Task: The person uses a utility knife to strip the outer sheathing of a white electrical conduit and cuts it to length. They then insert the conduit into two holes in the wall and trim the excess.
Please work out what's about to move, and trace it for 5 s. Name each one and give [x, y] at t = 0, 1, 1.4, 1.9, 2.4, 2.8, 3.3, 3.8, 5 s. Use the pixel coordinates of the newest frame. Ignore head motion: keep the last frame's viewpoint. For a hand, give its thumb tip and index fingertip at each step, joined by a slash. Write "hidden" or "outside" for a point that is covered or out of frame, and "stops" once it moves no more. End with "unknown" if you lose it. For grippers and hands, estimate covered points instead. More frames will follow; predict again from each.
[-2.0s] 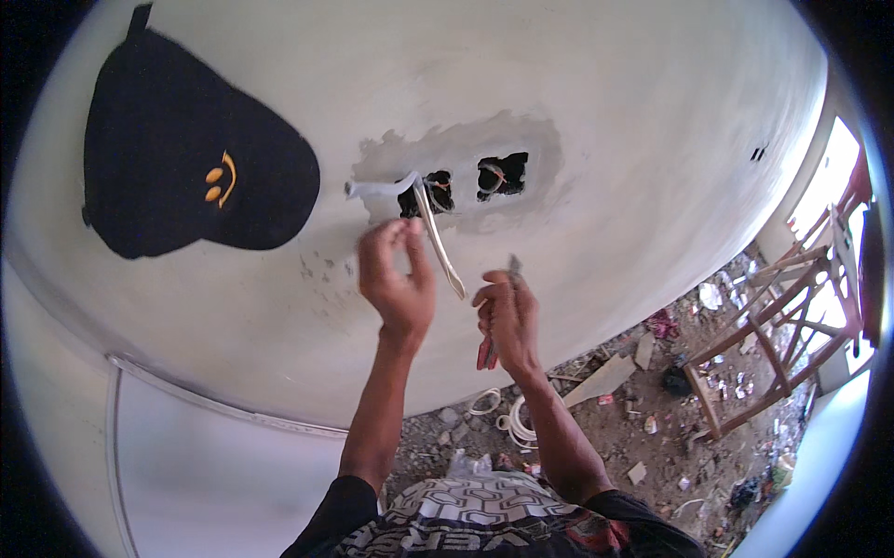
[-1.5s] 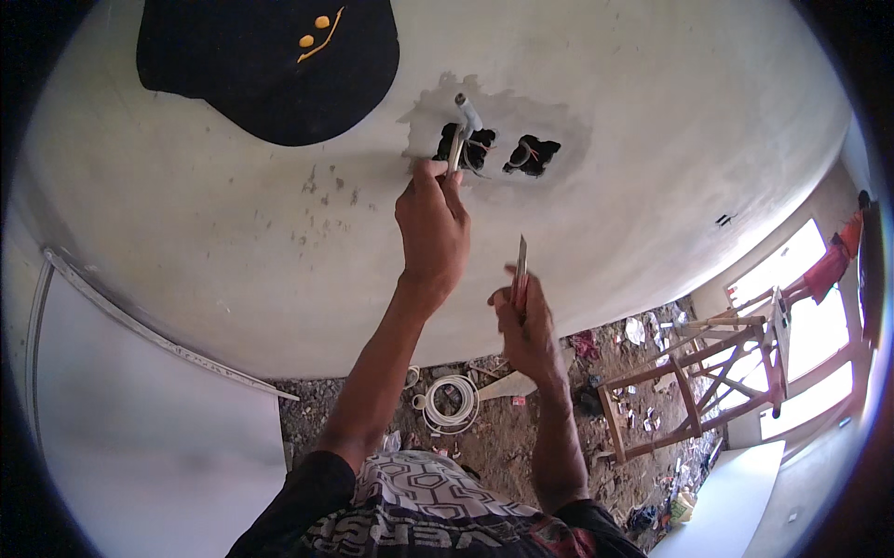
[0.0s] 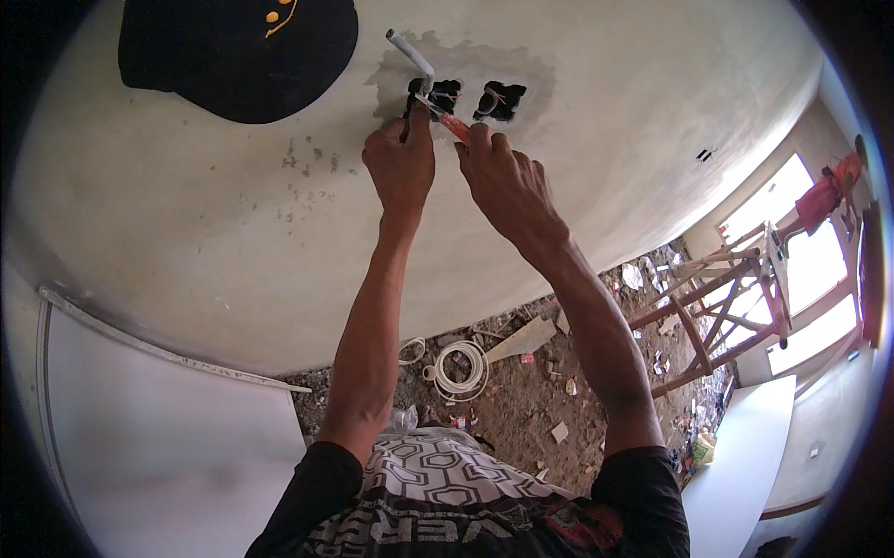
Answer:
red utility knife: [455, 127] [454, 120] [448, 117] [442, 111] [447, 113] [443, 105] [455, 116] [466, 122] [472, 126]
white cable sheathing piece: [416, 112] [420, 105] hidden hidden hidden hidden [426, 100] [428, 106] [432, 150]
left hand: [420, 106]/[418, 145] [426, 100]/[427, 133] [423, 100]/[428, 129] [412, 98]/[416, 134] [418, 101]/[426, 130] [417, 98]/[434, 131] [418, 102]/[435, 138] [426, 109]/[437, 137] [419, 108]/[411, 119]
right hand: [463, 150]/[483, 143] [458, 140]/[479, 147] [459, 154]/[469, 134] [450, 145]/[467, 137] [460, 141]/[475, 138] [455, 147]/[466, 133] [459, 146]/[477, 141] [476, 144]/[494, 139] [473, 154]/[488, 140]

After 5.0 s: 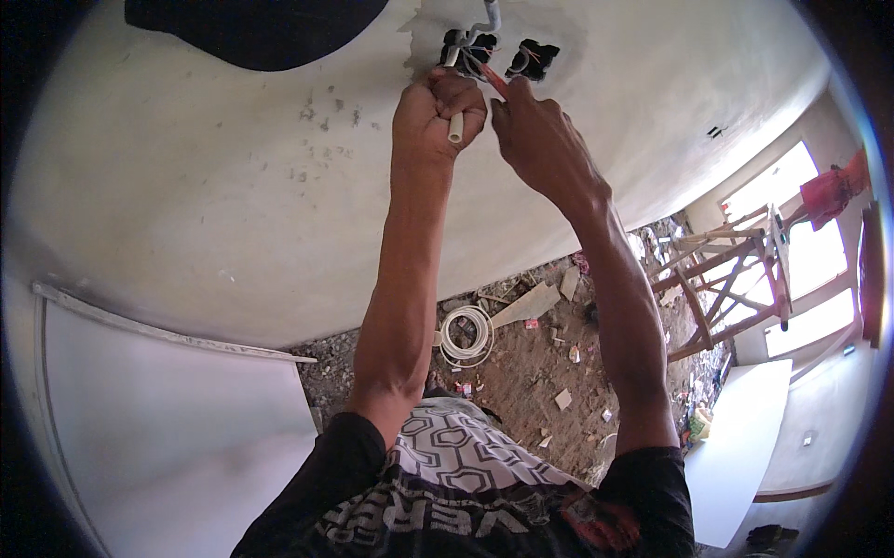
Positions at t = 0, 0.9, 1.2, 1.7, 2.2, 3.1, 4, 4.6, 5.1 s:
red utility knife: [496, 82] [492, 79] [496, 80] [496, 80] [490, 79] [431, 267] [534, 69] [528, 62] [519, 19]
white cable sheathing piece: [454, 105] [450, 79] [433, 114] [434, 112] [433, 144] hidden hidden hidden hidden
grey-white electrical cable: [490, 20] [490, 20] [490, 20] [490, 20] [490, 20] [490, 20] [516, 48] [509, 57] [472, 62]
left hand: [439, 63]/[432, 73] [458, 79]/[457, 99] [441, 68]/[447, 92] [440, 69]/[446, 91] [440, 105]/[451, 135] [440, 54]/[427, 22] [465, 60]/[466, 43] [476, 76]/[491, 51] [465, 50]/[475, 43]
right hand: [498, 110]/[512, 97] [498, 100]/[518, 98] [504, 104]/[522, 99] [504, 102]/[523, 98] [497, 105]/[511, 99] [418, 275]/[423, 287] [484, 55]/[475, 54] [488, 67]/[497, 65] [476, 35]/[486, 50]

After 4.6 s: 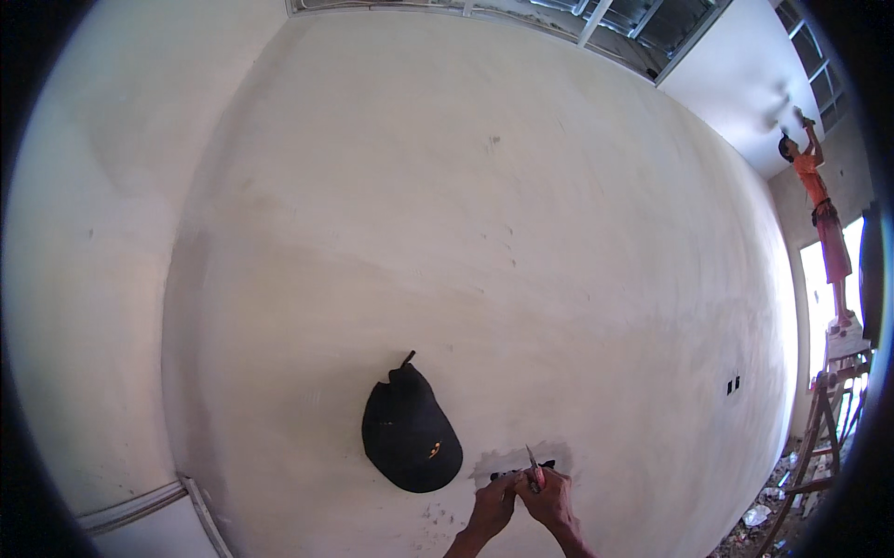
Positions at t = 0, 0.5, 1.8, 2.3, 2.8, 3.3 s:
red utility knife: [536, 472] [529, 451] [534, 448] [546, 452] [547, 483] [541, 485]
left hand: [515, 486]/[520, 472] [506, 476]/[512, 470] [525, 478]/[522, 474] [521, 483]/[520, 474] [542, 503]/[534, 483] [548, 503]/[533, 486]
right hand: [517, 481]/[523, 478] [510, 467]/[518, 472] [520, 471]/[533, 478] [520, 470]/[528, 482] [539, 493]/[546, 508] [542, 500]/[547, 508]

